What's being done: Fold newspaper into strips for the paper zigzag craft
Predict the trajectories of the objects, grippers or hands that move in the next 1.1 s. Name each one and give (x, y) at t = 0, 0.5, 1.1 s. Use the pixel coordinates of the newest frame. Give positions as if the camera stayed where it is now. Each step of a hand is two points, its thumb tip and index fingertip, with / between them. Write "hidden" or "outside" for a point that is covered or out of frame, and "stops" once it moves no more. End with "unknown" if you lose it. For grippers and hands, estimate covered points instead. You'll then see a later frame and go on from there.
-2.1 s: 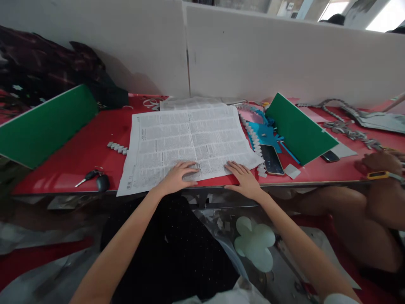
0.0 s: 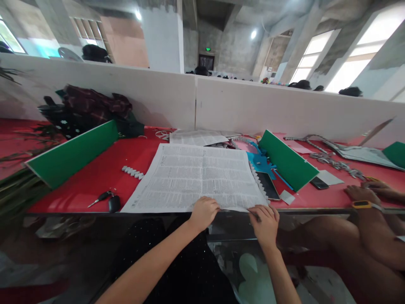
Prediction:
printed newspaper sheet: (201, 177) (199, 177) (197, 168)
left hand: (220, 208)/(220, 215) (218, 202)/(208, 205) (170, 183)/(172, 181)
right hand: (250, 210)/(248, 211) (249, 205)/(253, 198) (236, 203)/(232, 212)

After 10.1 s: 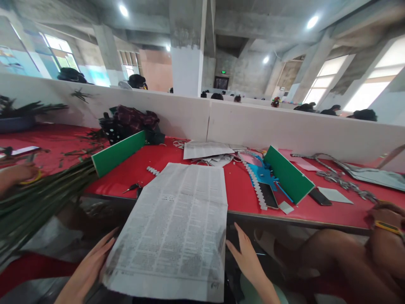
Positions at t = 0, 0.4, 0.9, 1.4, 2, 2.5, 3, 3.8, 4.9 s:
printed newspaper sheet: (177, 228) (177, 225) (203, 209) (223, 227) (210, 202) (213, 203) (207, 205) (230, 200) (212, 207)
left hand: (118, 236)/(120, 229) (139, 207)/(135, 195) (138, 192)/(140, 172) (170, 177)/(166, 178) (180, 187)/(176, 187) (189, 203)/(193, 195) (183, 196)/(185, 190) (192, 185)/(193, 184) (203, 193)/(198, 179)
right hand: (229, 240)/(234, 222) (227, 211)/(230, 200) (281, 200)/(287, 188) unknown

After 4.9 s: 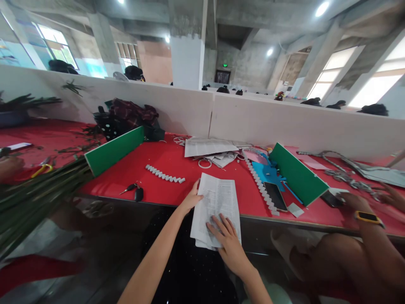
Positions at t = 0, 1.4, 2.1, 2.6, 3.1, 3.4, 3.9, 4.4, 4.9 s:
printed newspaper sheet: (216, 209) (206, 167) (211, 171) (213, 171) (213, 172) (213, 172) (216, 172) (210, 173) (200, 175)
left hand: (206, 195)/(200, 178) (191, 151)/(191, 147) (192, 152)/(188, 162) (191, 151)/(190, 145) (193, 154)/(192, 149) (193, 153)/(192, 146) (192, 154)/(190, 152) (188, 154)/(186, 151) (169, 148)/(166, 147)
right hand: (223, 245)/(208, 225) (223, 161)/(228, 158) (236, 162)/(235, 162) (238, 162)/(238, 161) (240, 162)/(239, 160) (240, 162)/(240, 160) (243, 163)/(244, 161) (245, 162)/(248, 161) (227, 166)/(224, 165)

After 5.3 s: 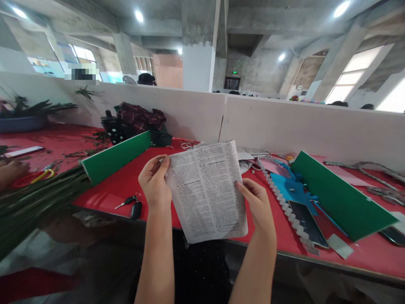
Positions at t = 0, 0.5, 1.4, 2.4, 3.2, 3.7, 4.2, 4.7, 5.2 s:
printed newspaper sheet: (208, 192) (219, 184) (204, 161) (195, 152) (234, 188) (231, 204) (225, 198) (185, 199) (198, 212)
left hand: (169, 158)/(165, 156) (188, 167)/(190, 162) (182, 167)/(184, 164) (178, 164)/(178, 162) (233, 179)/(240, 170) (226, 183)/(232, 182) (173, 169)/(178, 169) (219, 175)/(226, 169) (219, 180)/(226, 182)
right hand: (237, 183)/(233, 184) (249, 178)/(246, 177) (224, 183)/(220, 179) (227, 180)/(222, 182) (260, 182)/(252, 176) (275, 183)/(268, 179) (287, 183)/(281, 178) (249, 176)/(242, 171) (238, 185)/(233, 183)

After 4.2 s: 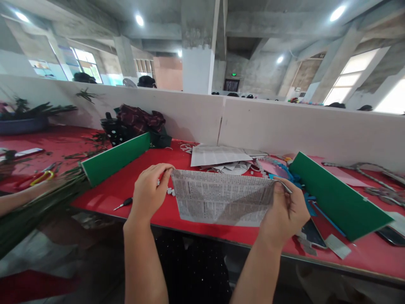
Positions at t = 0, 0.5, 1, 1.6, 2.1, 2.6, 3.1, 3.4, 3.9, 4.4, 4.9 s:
printed newspaper sheet: (223, 198) (183, 199) (195, 212) (218, 205) (223, 206) (219, 207) (217, 209) (217, 208) (217, 208) (232, 198) (239, 183)
left hand: (172, 170)/(177, 170) (216, 176)/(223, 169) (217, 180)/(224, 183) (198, 175)/(200, 177) (180, 173)/(181, 175) (184, 170)/(184, 175) (193, 181)/(191, 182) (194, 182)/(191, 183) (194, 185)/(192, 186) (200, 182)/(197, 180) (209, 195)/(209, 190)
right hand: (282, 183)/(277, 178) (245, 176)/(239, 172) (235, 185)/(230, 183) (271, 184)/(264, 179) (285, 186)/(280, 180) (281, 183)/(285, 176) (326, 228)/(331, 223) (299, 219)/(315, 216) (296, 217)/(312, 212) (249, 224)/(242, 229) (250, 217)/(245, 214)

